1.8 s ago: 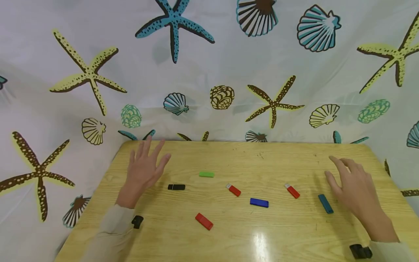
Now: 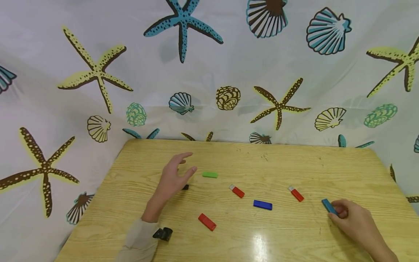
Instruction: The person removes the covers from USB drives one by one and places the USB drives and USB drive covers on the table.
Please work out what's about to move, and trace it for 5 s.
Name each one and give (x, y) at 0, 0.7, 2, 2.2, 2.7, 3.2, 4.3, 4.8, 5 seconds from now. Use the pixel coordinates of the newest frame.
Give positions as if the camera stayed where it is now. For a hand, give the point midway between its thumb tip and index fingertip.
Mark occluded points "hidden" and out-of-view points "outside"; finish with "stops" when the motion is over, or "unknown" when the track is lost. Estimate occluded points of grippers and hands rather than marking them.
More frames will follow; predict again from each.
teal USB drive: (331, 209) (324, 202) (301, 184) (298, 183) (291, 179) (285, 174) (264, 165) (260, 167) (259, 167)
teal USB cap: (325, 202) (317, 195) (294, 178) (290, 176) (283, 173) (277, 169) (255, 161) (251, 165) (249, 165)
left hand: (185, 158) (195, 161) (212, 162) (214, 162) (219, 163) (226, 164) (237, 159) stops
right hand: (307, 201) (300, 195) (280, 179) (277, 178) (271, 176) (266, 171) (248, 163) (244, 164) (243, 164)

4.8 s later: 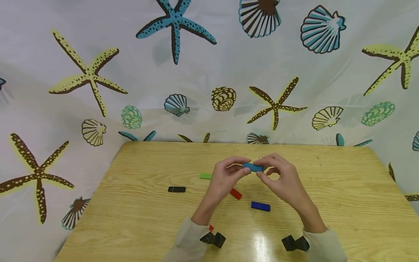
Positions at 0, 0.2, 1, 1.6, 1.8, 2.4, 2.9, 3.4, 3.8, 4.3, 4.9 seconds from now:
teal USB drive: (256, 168) (255, 168) (252, 171) (253, 172) (253, 172) (252, 173) (263, 169) (267, 166) (267, 166) (263, 165) (262, 159)
teal USB cap: (247, 166) (245, 166) (242, 170) (243, 171) (243, 172) (243, 173) (232, 168) (228, 166) (230, 168) (231, 165) (234, 157)
left hand: (235, 162) (234, 163) (231, 167) (232, 167) (232, 167) (231, 169) (223, 165) (217, 163) (219, 163) (219, 162) (222, 154)
right hand: (240, 166) (240, 166) (239, 168) (240, 169) (240, 169) (240, 170) (250, 166) (255, 163) (254, 163) (250, 162) (249, 155)

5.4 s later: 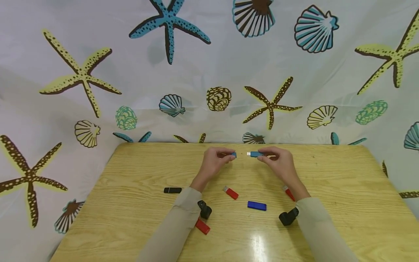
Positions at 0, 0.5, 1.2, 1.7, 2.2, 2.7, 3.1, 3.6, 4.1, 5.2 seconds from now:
left hand: (222, 152) (221, 149) (222, 151) (222, 153) (223, 154) (222, 152) (220, 152) (220, 153) (222, 156) (233, 165)
right hand: (243, 152) (241, 150) (237, 152) (237, 154) (237, 154) (239, 152) (242, 152) (245, 153) (250, 157) (264, 173)

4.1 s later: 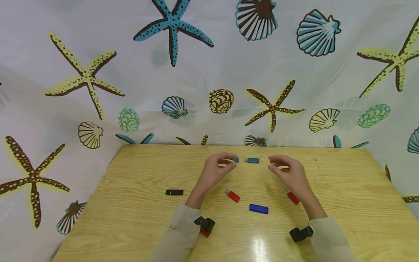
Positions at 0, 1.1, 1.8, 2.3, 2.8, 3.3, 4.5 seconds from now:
red USB drive: (293, 198) (293, 198) (291, 196) (293, 197) (294, 198) (294, 198) (284, 193)
clear USB cap: (287, 191) (287, 191) (286, 191) (287, 192) (286, 194) (286, 193) (275, 190)
left hand: (224, 158) (235, 167) (246, 173) (256, 178) (262, 181) (266, 183) (259, 184)
right hand: (252, 159) (266, 175) (273, 187) (273, 192) (274, 193) (275, 191) (265, 186)

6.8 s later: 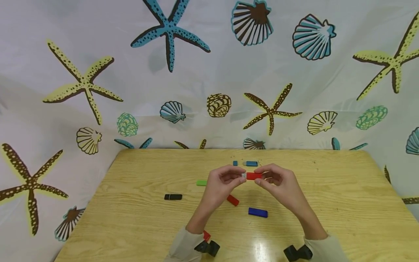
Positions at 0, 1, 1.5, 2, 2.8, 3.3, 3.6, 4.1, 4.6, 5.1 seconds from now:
red USB drive: (253, 176) (253, 176) (252, 177) (264, 172) (264, 173) (261, 174) (260, 172) (258, 169) (256, 168) (255, 167)
clear USB cap: (244, 176) (244, 176) (243, 177) (230, 171) (230, 173) (231, 174) (233, 172) (234, 169) stops
left hand: (231, 171) (231, 171) (230, 172) (218, 167) (218, 168) (220, 169) (221, 168) (222, 165) stops
right hand: (240, 172) (240, 173) (240, 174) (251, 170) (250, 169) (248, 170) (246, 168) (244, 165) stops

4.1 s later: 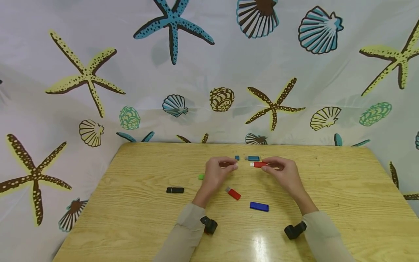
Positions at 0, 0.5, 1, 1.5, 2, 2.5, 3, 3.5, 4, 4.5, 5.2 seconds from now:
left hand: (224, 160) (225, 159) (225, 159) (224, 159) (225, 160) (226, 160) (225, 160) (225, 160) (223, 163) (220, 168) (217, 181)
right hand: (246, 161) (245, 159) (244, 159) (242, 160) (241, 160) (242, 161) (242, 161) (242, 161) (242, 162) (241, 164) (239, 170)

